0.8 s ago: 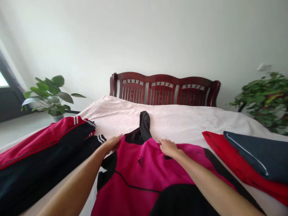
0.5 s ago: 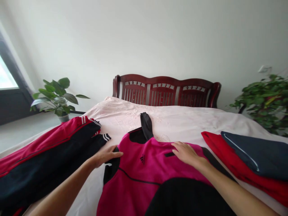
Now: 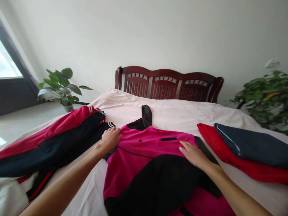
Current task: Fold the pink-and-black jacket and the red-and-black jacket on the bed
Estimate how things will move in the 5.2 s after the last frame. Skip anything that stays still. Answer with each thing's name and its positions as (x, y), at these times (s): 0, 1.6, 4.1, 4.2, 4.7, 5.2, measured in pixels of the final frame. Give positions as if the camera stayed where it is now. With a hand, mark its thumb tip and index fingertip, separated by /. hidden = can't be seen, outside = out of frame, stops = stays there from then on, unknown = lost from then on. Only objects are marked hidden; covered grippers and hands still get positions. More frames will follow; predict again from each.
pink-and-black jacket: (155, 161) (161, 155) (154, 158) (156, 158) (158, 164) (160, 169)
left hand: (121, 135)/(121, 133) (158, 125)/(155, 124) (113, 136)/(116, 130) (120, 145)/(122, 138) (113, 171)/(115, 158) (122, 188)/(126, 177)
right hand: (180, 148)/(179, 142) (177, 148)/(172, 143) (180, 167)/(178, 156) (183, 170)/(182, 157) (197, 191)/(196, 176) (214, 196)/(214, 183)

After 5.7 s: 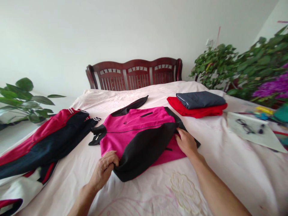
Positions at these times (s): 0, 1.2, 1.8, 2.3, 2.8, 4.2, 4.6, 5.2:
pink-and-black jacket: (140, 132) (143, 134) (143, 131) (142, 132) (141, 130) (145, 134) stops
left hand: (114, 162)/(117, 168) (109, 120)/(105, 119) (109, 121)/(106, 120) (124, 129)/(122, 124) (136, 149)/(139, 141) (127, 138)/(127, 132) (129, 135)/(127, 128) (118, 137)/(117, 131)

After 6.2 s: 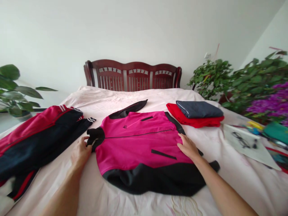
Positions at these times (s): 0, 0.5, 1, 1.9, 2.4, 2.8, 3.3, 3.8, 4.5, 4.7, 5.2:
pink-and-black jacket: (142, 143) (143, 142) (141, 144) (143, 144) (145, 134) (144, 135) (143, 134) (143, 131) (141, 135) stops
left hand: (90, 144)/(89, 137) (126, 150)/(131, 142) (111, 171)/(118, 161) (113, 174)/(118, 169) (116, 135)/(116, 139) (120, 141)/(116, 139) (103, 151)/(106, 147) (93, 142)/(96, 139) (97, 162)/(92, 156) (94, 161)/(95, 157) (82, 157)/(91, 153)
right hand: (179, 143)/(179, 133) (168, 143)/(168, 134) (176, 158)/(172, 149) (196, 173)/(186, 162) (184, 108)/(176, 106) (191, 158)/(184, 144) (193, 146)/(192, 143) (183, 131)/(183, 132) (173, 131)/(174, 130) (161, 145)/(158, 139) (160, 147)/(156, 139)

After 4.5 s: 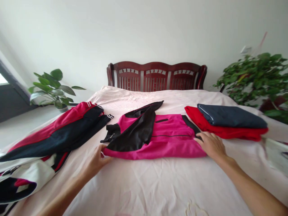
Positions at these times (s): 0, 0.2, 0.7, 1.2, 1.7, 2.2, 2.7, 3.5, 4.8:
left hand: (112, 155)/(109, 149) (111, 154)/(112, 151) (101, 148)/(109, 147) (154, 149)/(157, 145) (150, 147)/(150, 143) (162, 164)/(165, 149) (162, 168)/(166, 153) (140, 135)/(141, 131) (115, 150)/(121, 146)
right hand: (192, 138)/(193, 136) (176, 151)/(174, 143) (174, 152)/(171, 143) (215, 147)/(214, 149) (203, 141)/(205, 143) (194, 143)/(193, 135) (181, 147)/(179, 137) (166, 152)/(164, 142) (161, 118)/(161, 116)

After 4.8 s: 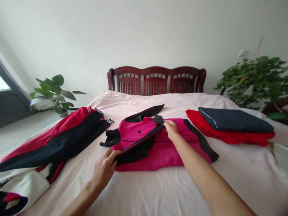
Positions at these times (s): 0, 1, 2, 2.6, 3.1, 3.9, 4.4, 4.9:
left hand: (114, 159)/(121, 154) (112, 163)/(115, 162) (113, 164)/(116, 162) (113, 164)/(116, 163) (104, 170)/(115, 167) (140, 161)/(144, 150) (104, 159)/(115, 155) (107, 160)/(111, 160)
right hand: (162, 123)/(162, 121) (207, 148)/(205, 148) (223, 146)/(219, 150) (219, 145)/(218, 146) (223, 150)/(218, 149) (187, 152)/(183, 143) stops

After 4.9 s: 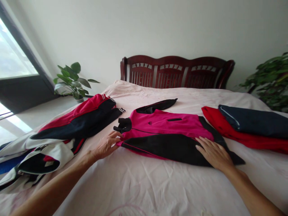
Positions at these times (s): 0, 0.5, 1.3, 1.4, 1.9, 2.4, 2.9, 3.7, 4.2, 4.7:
left hand: (120, 143)/(124, 144) (137, 138)/(143, 136) (165, 144)/(166, 136) (165, 144)/(166, 136) (165, 145)/(165, 136) (165, 145)/(166, 136) (163, 149)/(163, 137) (155, 124)/(154, 119) (142, 114)/(142, 113) (139, 113)/(138, 113)
right hand: (199, 148)/(195, 141) (198, 146)/(196, 138) (224, 138)/(223, 138) (229, 141)/(232, 146) (230, 141)/(225, 136) (227, 133)/(224, 130) (204, 148)/(201, 139) (188, 116)/(189, 112) (189, 117)/(188, 116) (184, 116)/(183, 117)

